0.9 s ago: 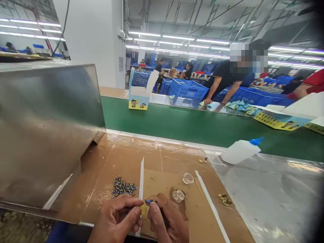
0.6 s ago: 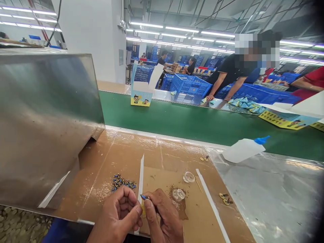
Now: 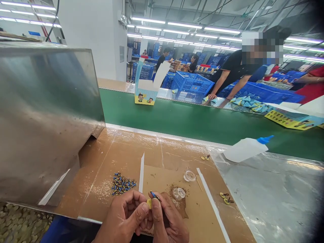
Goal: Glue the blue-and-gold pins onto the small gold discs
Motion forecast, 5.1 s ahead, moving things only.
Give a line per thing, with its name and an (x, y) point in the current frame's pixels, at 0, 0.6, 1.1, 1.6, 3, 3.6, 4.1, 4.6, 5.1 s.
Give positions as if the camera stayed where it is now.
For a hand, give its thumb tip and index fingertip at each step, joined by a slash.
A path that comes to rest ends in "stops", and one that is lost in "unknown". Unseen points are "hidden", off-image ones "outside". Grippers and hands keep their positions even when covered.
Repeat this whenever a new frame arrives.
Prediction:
small gold disc: (149, 203) (148, 211) (148, 212) (147, 214) (151, 210) (162, 209) (164, 212) stops
blue-and-gold pin: (154, 196) (153, 200) (153, 204) (151, 202) (170, 201) (198, 204) (188, 197) (187, 195) (185, 194)
left hand: (150, 200)/(146, 208) (146, 206)/(144, 219) (146, 207)/(146, 222) (144, 210)/(149, 216) (151, 203)/(148, 218) (161, 205)/(159, 218) (161, 210)/(161, 222) (162, 213)/(161, 224) (159, 210)/(160, 221)
right hand: (155, 200)/(148, 195) (153, 205)/(144, 201) (153, 207)/(144, 204) (151, 206)/(143, 208) (170, 207)/(164, 200) (203, 201)/(214, 222) (190, 194)/(204, 211) (188, 193)/(201, 209) (187, 192)/(200, 207)

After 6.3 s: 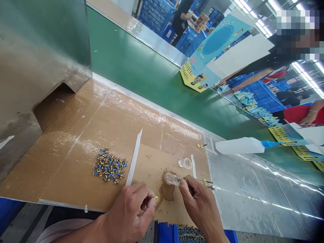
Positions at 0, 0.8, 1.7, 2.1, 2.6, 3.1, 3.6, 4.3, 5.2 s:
small gold disc: (156, 198) (157, 199) (159, 214) (163, 225) (160, 222) (155, 224) (154, 223) (155, 230) outside
blue-and-gold pin: (179, 180) (179, 181) (176, 225) (168, 226) (165, 226) (160, 231) (158, 224) (157, 223) outside
left hand: (151, 198)/(151, 207) (150, 198)/(151, 208) (163, 215)/(150, 222) (168, 230)/(154, 233) (161, 226)/(153, 233) (147, 225)/(149, 242) (149, 227)/(150, 240) (149, 227)/outside outside
right hand: (182, 180)/(192, 196) (182, 181)/(192, 198) (181, 228)/outside (175, 231)/outside (172, 233)/outside (170, 235)/outside (165, 226)/outside (164, 219)/(169, 238) outside

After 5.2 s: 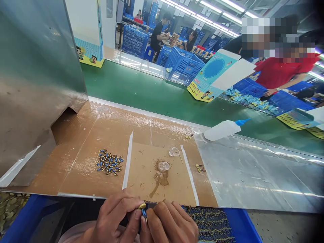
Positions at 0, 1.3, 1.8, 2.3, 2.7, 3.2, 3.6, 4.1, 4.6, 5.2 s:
small gold disc: (142, 206) (139, 194) (138, 196) (139, 194) (141, 195) (140, 194) (140, 191) (139, 190) (138, 187) (136, 196)
blue-and-gold pin: (144, 213) (143, 195) (142, 197) (144, 194) (145, 192) (143, 191) (144, 190) (142, 189) (138, 189) (132, 189)
left hand: (136, 208)/(144, 208) (136, 199)/(140, 206) (133, 200)/(139, 208) (135, 198)/(140, 207) (138, 193)/(143, 207) (137, 189)/(139, 206) (136, 189)/(139, 207) (135, 188)/(138, 205) (135, 189)/(136, 202) (137, 189)/(131, 204)
right hand: (147, 212)/(145, 218) (149, 207)/(145, 190) (147, 203)/(137, 195) unknown

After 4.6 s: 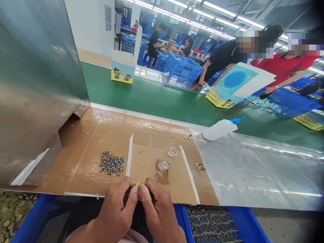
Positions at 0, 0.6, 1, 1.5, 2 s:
small gold disc: (138, 185) (136, 192) (139, 193) (143, 195) (145, 196)
blue-and-gold pin: (138, 186) (132, 186) (140, 193) (147, 189) (148, 189)
left hand: (136, 187)/(137, 199) (137, 184)/(132, 200) (140, 186)/(136, 206) (140, 191)/(143, 207) (143, 194)/(146, 210)
right hand: (143, 187)/(148, 204) (161, 187)/(153, 208) (145, 190)/(143, 207) (146, 192)/(145, 200) (148, 193)/(147, 200)

